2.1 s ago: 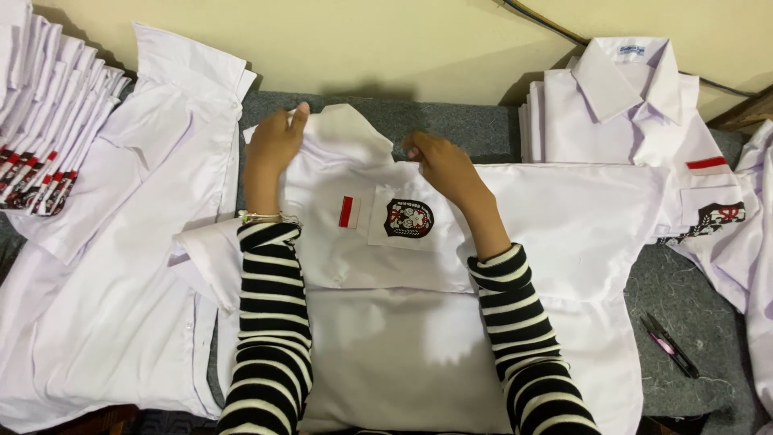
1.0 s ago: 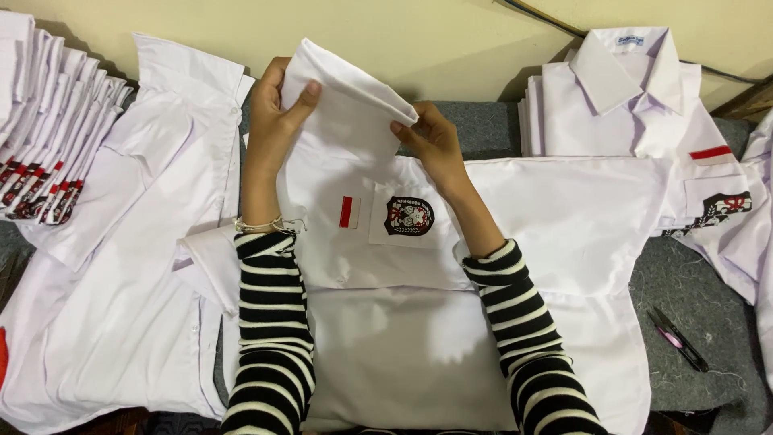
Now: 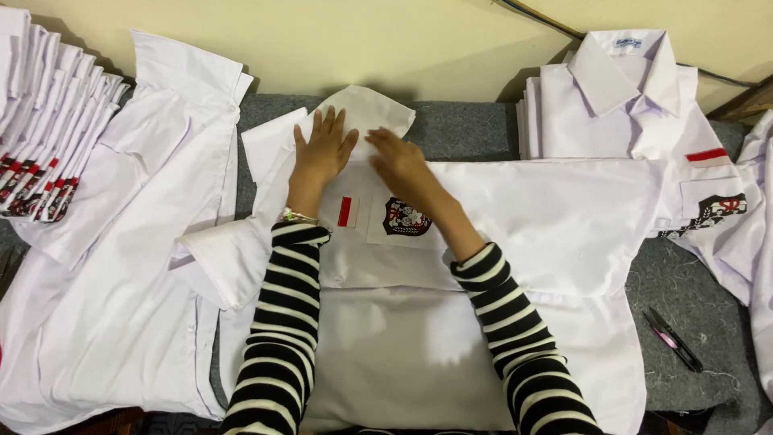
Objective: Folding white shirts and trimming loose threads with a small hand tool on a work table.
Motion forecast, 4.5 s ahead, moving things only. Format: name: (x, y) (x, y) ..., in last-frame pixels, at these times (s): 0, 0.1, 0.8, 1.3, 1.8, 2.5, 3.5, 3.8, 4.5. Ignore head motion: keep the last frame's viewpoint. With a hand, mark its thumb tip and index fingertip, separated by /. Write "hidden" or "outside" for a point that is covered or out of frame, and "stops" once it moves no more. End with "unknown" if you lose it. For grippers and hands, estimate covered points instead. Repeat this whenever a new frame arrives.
left hand: (357, 129)/(343, 114) (355, 129)/(342, 112) (352, 133)/(343, 109) (347, 132)/(343, 110) (345, 187)/(339, 158) (256, 193)/(246, 210) (401, 282)/(398, 231) (400, 282)/(399, 233) (438, 215)/(438, 184)
right hand: (370, 159)/(364, 139) (360, 176)/(359, 148) (467, 187)/(471, 154) (596, 167)/(604, 123) (658, 228)/(674, 225) (632, 247)/(637, 253) (462, 282)/(449, 252) (547, 295)/(543, 258) (444, 243)/(445, 211)

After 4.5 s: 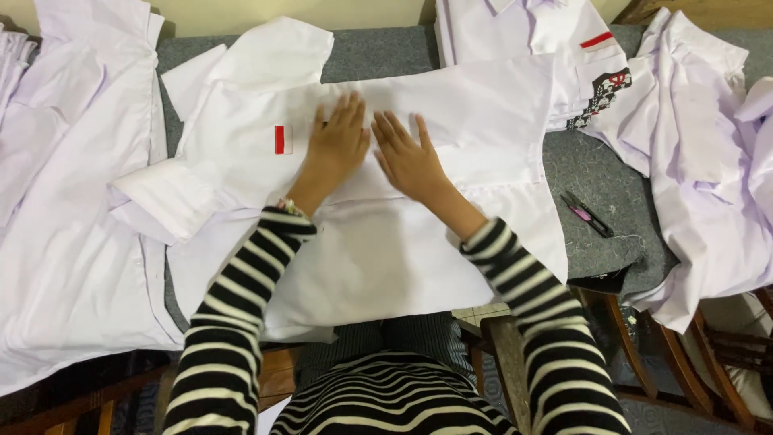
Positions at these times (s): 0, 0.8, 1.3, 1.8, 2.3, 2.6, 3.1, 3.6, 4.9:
left hand: (367, 131)/(363, 102) (272, 123)/(266, 93) (320, 202)/(314, 166) (328, 258)/(323, 217) (291, 235)/(301, 209) (270, 215)/(271, 204) (277, 201)/(267, 195) (285, 228)/(262, 202) (371, 246)/(367, 209)
right hand: (374, 154)/(371, 123) (484, 90)/(490, 56) (391, 184)/(384, 158) (433, 240)/(427, 209) (538, 201)/(537, 185) (530, 180)/(539, 181) (535, 179)/(545, 178) (531, 175)/(542, 174) (511, 252)/(508, 227)

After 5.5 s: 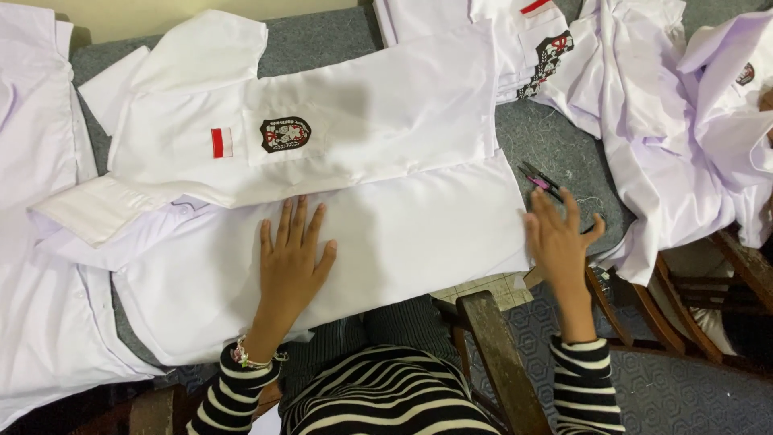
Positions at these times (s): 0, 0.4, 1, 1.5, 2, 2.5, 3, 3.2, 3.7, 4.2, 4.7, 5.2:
black and pink thread snips: (546, 185) (546, 185) (546, 185) (546, 185) (546, 185) (551, 182) (541, 206) (535, 205) (533, 207) (550, 200) stops
left hand: (332, 243)/(323, 206) (333, 243)/(323, 206) (334, 244)/(324, 207) (429, 251)/(435, 242) (523, 198)/(518, 195) (518, 186)/(517, 185) (517, 184)/(519, 182) (518, 183)/(519, 183) (517, 184)/(517, 182) (518, 178)/(519, 176) (518, 188)/(518, 157) (507, 225)/(510, 186)
right hand: (529, 214)/(532, 194) (533, 210)/(533, 199) (531, 192)/(531, 195) (527, 188)/(533, 190) (527, 199)/(532, 198) (541, 194)/(556, 184) (540, 221)/(536, 202) (537, 221)/(532, 202) (541, 221)/(531, 202) (554, 212)/(552, 192) (554, 207)/(554, 208) (551, 227)/(551, 231)

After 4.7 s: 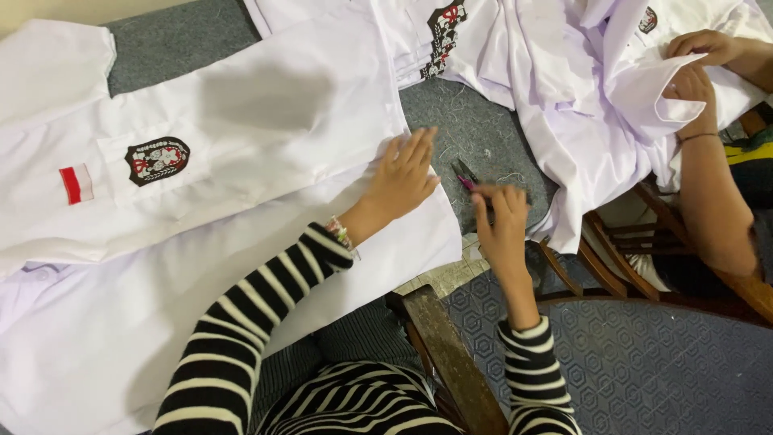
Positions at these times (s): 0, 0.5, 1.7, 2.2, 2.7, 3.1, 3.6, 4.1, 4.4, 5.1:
black and pink thread snips: (470, 182) (474, 186) (474, 186) (474, 186) (473, 185) (487, 203) (475, 243) stops
left hand: (438, 178)/(431, 145) (431, 220)/(428, 178) (437, 224)/(445, 213) (453, 233)/(451, 225) (450, 229)/(448, 224) (448, 228)/(443, 224) (451, 221)/(444, 220) stops
right hand: (473, 195)/(473, 197) (476, 215)/(477, 218) (460, 227)/(461, 227) (464, 224)/(468, 228) (469, 200)/(487, 181) (486, 214)/(493, 199) (479, 254)/(475, 236) (476, 251)/(474, 236) stops

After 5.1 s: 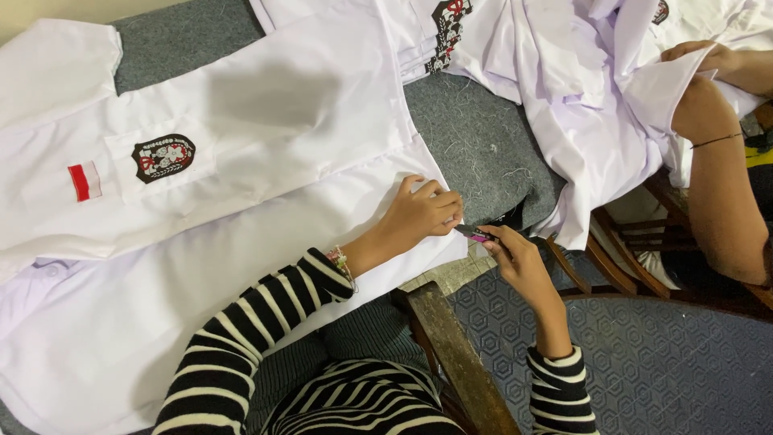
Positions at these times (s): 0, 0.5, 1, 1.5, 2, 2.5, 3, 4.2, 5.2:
black and pink thread snips: (479, 236) (499, 225) (497, 235) (485, 242) (478, 238) (500, 202) (477, 171) (483, 176) (483, 176)
left hand: (456, 214)/(451, 214) (455, 209)/(452, 206) (457, 227)/(456, 225) (469, 218)/(459, 210) (464, 217)/(458, 209) (461, 166)/(462, 161) (435, 179)/(434, 162) (35, 387)/(17, 357) outside
right hand: (485, 242)/(478, 228) (499, 234)/(498, 219) (503, 245)/(502, 229) (488, 251)/(484, 234) (483, 247)/(476, 231) (501, 210)/(501, 198) (487, 192)/(481, 184) (199, 353)/(161, 333) (150, 431)/(121, 405)

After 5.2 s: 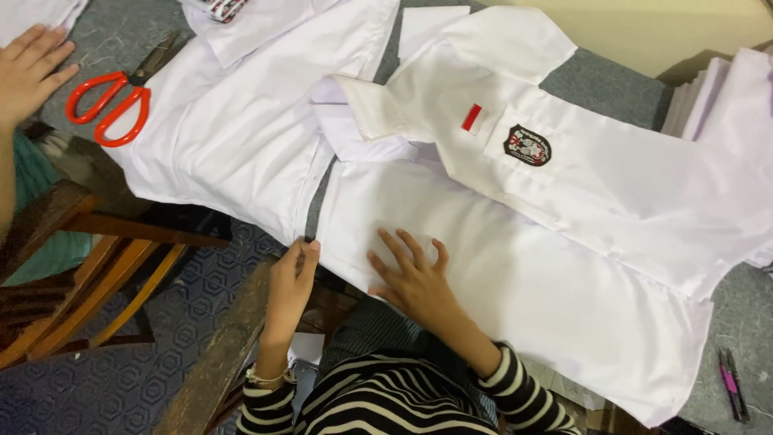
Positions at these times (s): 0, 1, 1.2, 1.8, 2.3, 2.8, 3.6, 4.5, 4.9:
left hand: (312, 243)/(317, 266) (315, 243)/(322, 261) (303, 241)/(305, 239) (404, 190)/(414, 164) (446, 212)/(457, 194) (518, 141)/(537, 119) (518, 142)/(534, 122) (528, 156)/(549, 141) (539, 161)/(553, 138)
right hand: (369, 291)/(372, 258) (354, 331)/(341, 294) (383, 276)/(386, 241) (485, 255)/(499, 223) (578, 252)/(576, 239) (532, 188)/(530, 164) (542, 188)/(543, 182) (552, 195)/(557, 164) (656, 294)/(666, 272)

